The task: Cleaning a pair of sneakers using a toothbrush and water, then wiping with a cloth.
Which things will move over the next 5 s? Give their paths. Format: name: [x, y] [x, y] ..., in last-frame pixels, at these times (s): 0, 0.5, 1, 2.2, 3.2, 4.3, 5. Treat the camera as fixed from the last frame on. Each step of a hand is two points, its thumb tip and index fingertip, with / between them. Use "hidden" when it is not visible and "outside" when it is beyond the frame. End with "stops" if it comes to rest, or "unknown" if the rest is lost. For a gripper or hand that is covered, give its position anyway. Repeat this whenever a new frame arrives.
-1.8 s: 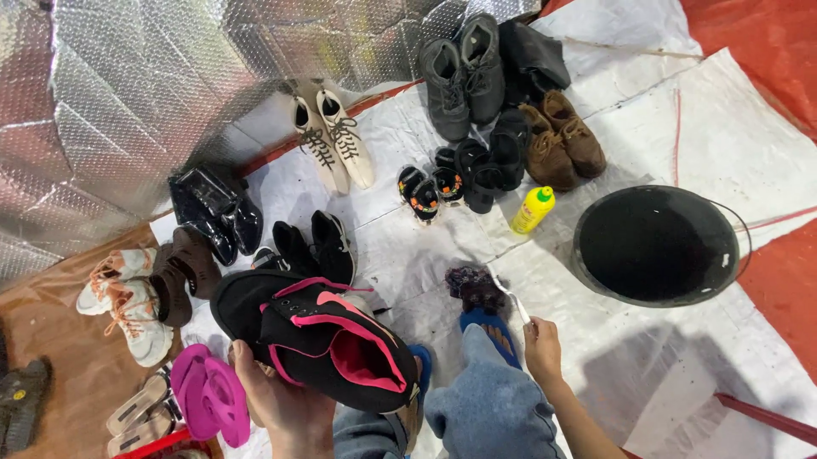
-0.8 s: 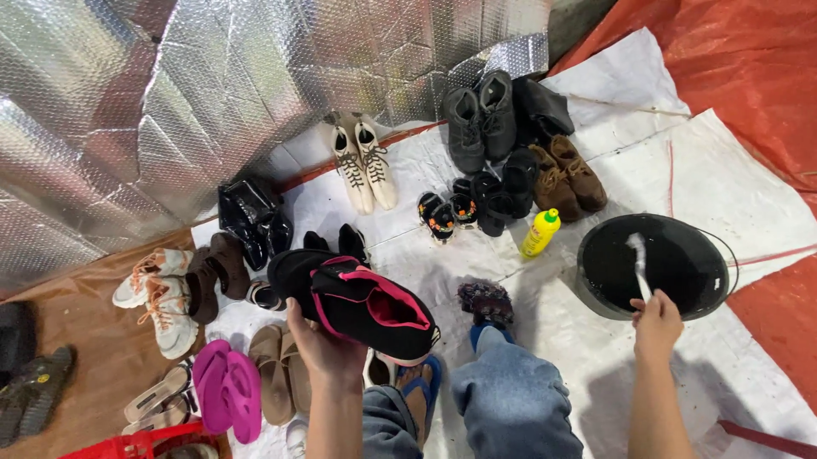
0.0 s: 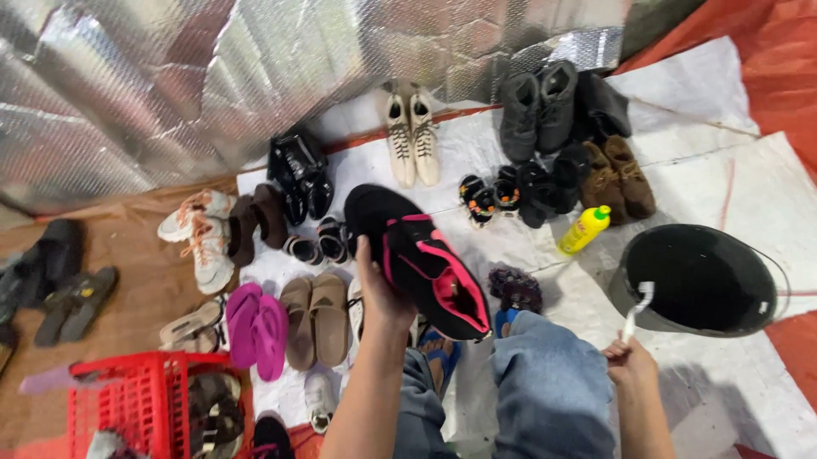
black and pink sneaker: [416, 263] [427, 253] [415, 238] [434, 257] [438, 257] [440, 256] [435, 260]
white and purple toothbrush: [633, 316] [574, 217] [474, 207] [497, 200] [474, 211] [449, 214] [460, 236]
left hand: [361, 241]/[403, 232] [386, 227]/[419, 219] [378, 206]/[405, 206] [405, 223]/[417, 216] [394, 229]/[423, 221] [387, 222]/[423, 218] [380, 225]/[418, 219]
right hand: [627, 331]/[623, 330] [596, 259]/[584, 247] [506, 232]/[495, 216] [521, 222]/[512, 208] [499, 229]/[486, 215] [477, 224]/[467, 216] [496, 244]/[473, 232]

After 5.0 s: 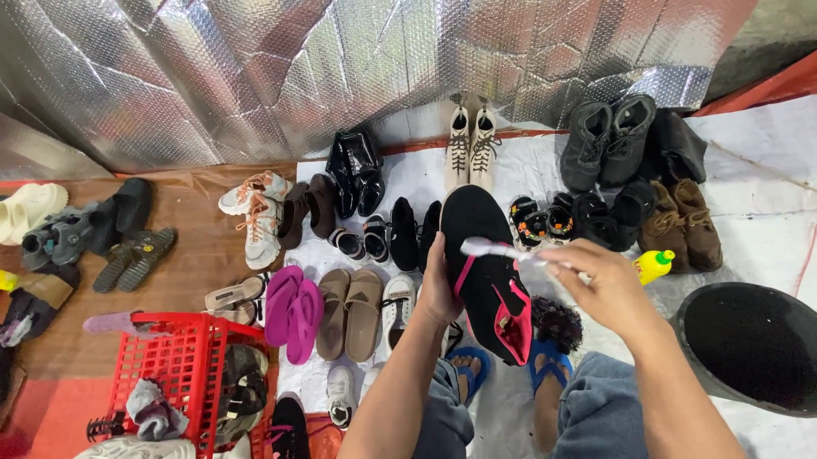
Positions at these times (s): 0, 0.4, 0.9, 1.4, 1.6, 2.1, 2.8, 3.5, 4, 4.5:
black and pink sneaker: [486, 274] [490, 283] [474, 271] [485, 273] [488, 274] [486, 278] [481, 272] [459, 259] [470, 265] [474, 264]
white and purple toothbrush: [521, 255] [528, 233] [547, 232] [540, 238] [528, 251] [546, 234] [516, 226] [531, 238] [526, 228] [551, 213]
left hand: [438, 231]/[475, 231] [441, 235]/[482, 239] [424, 223]/[468, 227] [432, 222]/[478, 229] [437, 224]/[480, 231] [433, 230]/[475, 235] [428, 227]/[474, 231] [396, 226]/[442, 220] [410, 230]/[456, 228] [421, 229]/[460, 225]
right hand: [558, 270]/[536, 253] [551, 251]/[538, 234] [566, 257]/[556, 239] [565, 255]/[553, 237] [558, 263]/[543, 246] [565, 252]/[558, 230] [542, 247]/[533, 229] [562, 264]/[549, 245] [551, 249]/[543, 232] [574, 249]/[562, 230]

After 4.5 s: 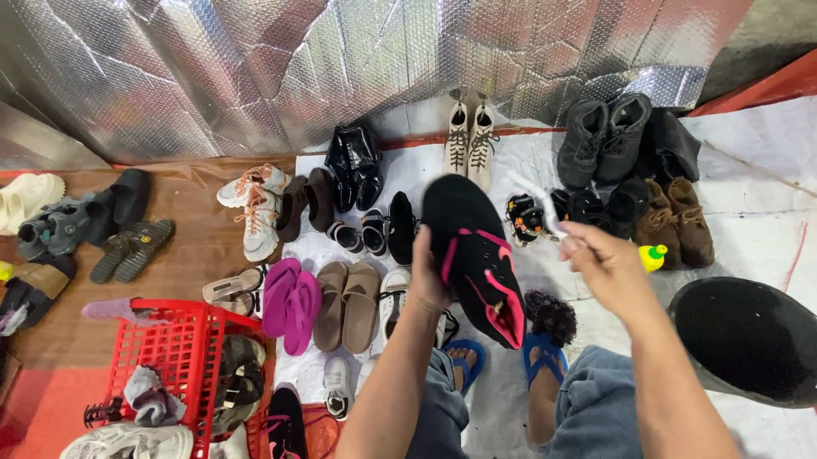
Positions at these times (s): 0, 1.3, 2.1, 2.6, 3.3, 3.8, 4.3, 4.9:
black and pink sneaker: [472, 260] [486, 261] [491, 266] [484, 266] [483, 265] [467, 254] [484, 261] [477, 263]
white and purple toothbrush: [549, 210] [504, 248] [508, 223] [515, 220] [519, 234] [519, 273] [519, 271] [543, 253]
left hand: [420, 225]/[458, 221] [440, 222]/[465, 216] [441, 228]/[473, 221] [426, 222]/[471, 220] [429, 218]/[471, 219] [408, 220]/[449, 209] [433, 222]/[475, 214] [425, 220]/[468, 214]
right hand: [571, 247]/[559, 228] [536, 260]/[524, 252] [535, 252]/[520, 232] [536, 253]/[525, 233] [549, 260]/[535, 242] [558, 295]/[533, 273] [552, 291]/[533, 267] [571, 276]/[559, 256]

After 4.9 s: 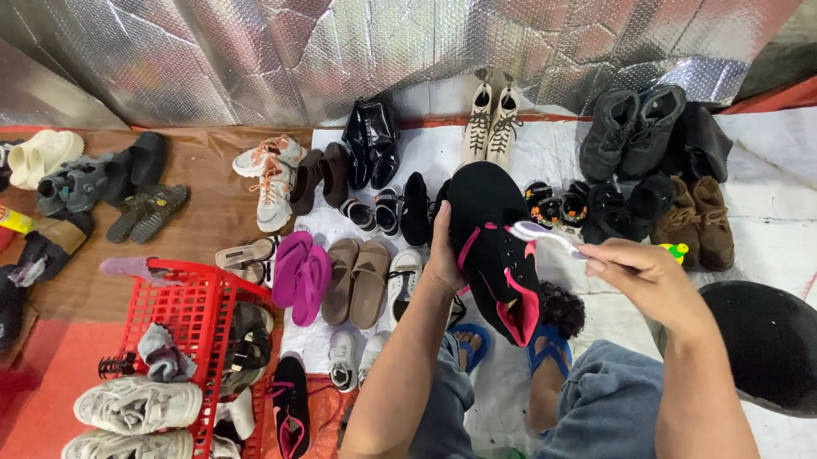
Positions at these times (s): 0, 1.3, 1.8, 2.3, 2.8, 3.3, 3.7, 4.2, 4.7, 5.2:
black and pink sneaker: [494, 251] [476, 240] [483, 248] [475, 241] [480, 241] [478, 229] [473, 222] [471, 222] [465, 225] [470, 240]
white and purple toothbrush: [564, 245] [536, 252] [528, 283] [563, 237] [533, 267] [556, 239] [541, 245] [557, 242] [559, 256] [565, 237]
left hand: [444, 203]/[489, 201] [417, 197]/[459, 185] [431, 199]/[475, 193] [420, 197]/[461, 188] [423, 198]/[464, 188] [425, 206]/[461, 187] [415, 209]/[444, 185] [404, 206]/[436, 184] [394, 206]/[431, 185] [403, 203]/[453, 184]
right hand: [592, 271]/[581, 249] [564, 281]/[552, 261] [565, 306]/[544, 285] [593, 273]/[581, 250] [565, 289]/[544, 265] [586, 271]/[575, 250] [573, 274]/[563, 252] [590, 272]/[577, 248] [598, 278]/[583, 256] [597, 267]/[585, 244]

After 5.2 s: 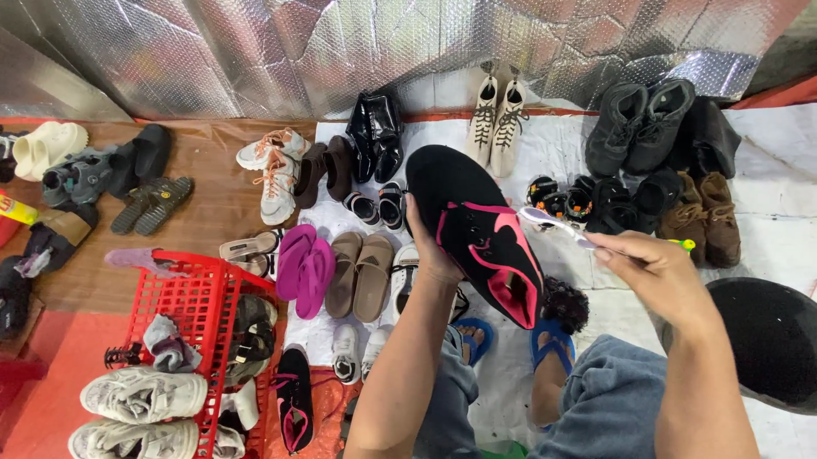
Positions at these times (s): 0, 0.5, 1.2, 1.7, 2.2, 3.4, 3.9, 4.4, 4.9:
black and pink sneaker: [475, 235] [479, 236] [464, 232] [480, 228] [501, 228] [494, 219] [509, 234] [529, 231] [540, 212]
white and purple toothbrush: [572, 232] [553, 249] [561, 277] [589, 227] [589, 207] [596, 207] [618, 215] [643, 220] [660, 215]
left hand: [409, 196]/[459, 177] [416, 195]/[454, 176] [400, 197]/[438, 176] [407, 187]/[456, 181] [440, 195]/[472, 174] [440, 203]/[482, 183] [450, 224]/[476, 194] [469, 220]/[497, 193] [482, 197]/[505, 175]
right hand: [604, 263]/[592, 239] [583, 274]/[569, 251] [593, 296]/[575, 277] [574, 276]/[581, 258] [557, 262]/[573, 261] [557, 260]/[569, 256] [580, 269]/[588, 259] [600, 273]/[607, 261] [610, 266]/[619, 257]

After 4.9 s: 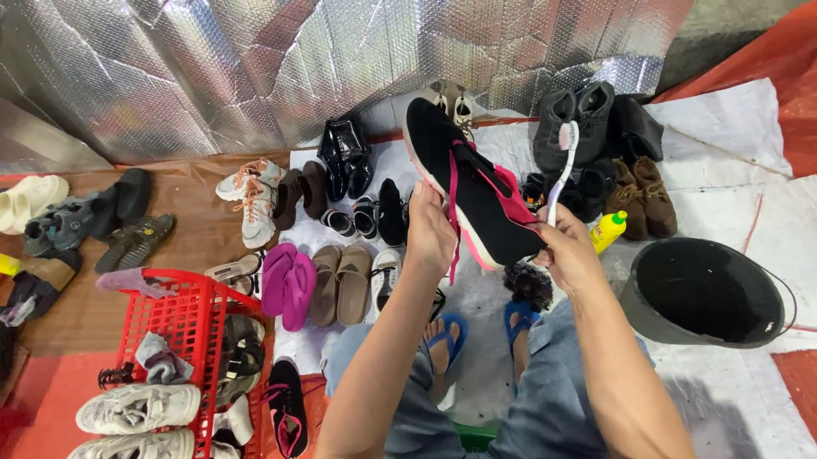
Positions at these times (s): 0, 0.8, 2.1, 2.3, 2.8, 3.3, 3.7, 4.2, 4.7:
black and pink sneaker: [470, 187] [473, 186] [458, 182] [452, 184] [455, 186] [458, 187] [462, 186] [476, 202] [459, 213]
white and purple toothbrush: [562, 179] [538, 179] [578, 287] [582, 305] [574, 299] [564, 291] [554, 282] [554, 282] hidden
dark patterned cloth: [527, 284] [527, 284] [527, 284] [527, 284] [525, 276] [521, 273] [529, 217] [470, 86] [417, 90]
left hand: [415, 175]/[438, 161] [433, 177]/[459, 174] [437, 171]/[441, 169] [433, 181]/[432, 175] [428, 175]/[451, 180] [433, 173]/[450, 179] [453, 184]/[439, 175] [457, 184]/[442, 167] [452, 188]/[430, 165]
right hand: [534, 228]/[540, 219] [521, 234]/[527, 225] [578, 298]/[573, 285] [586, 319]/[584, 305] [534, 298]/[540, 285] [528, 291]/[540, 290] [564, 226]/[567, 228] [503, 102]/[514, 96] [444, 153]/[443, 142]

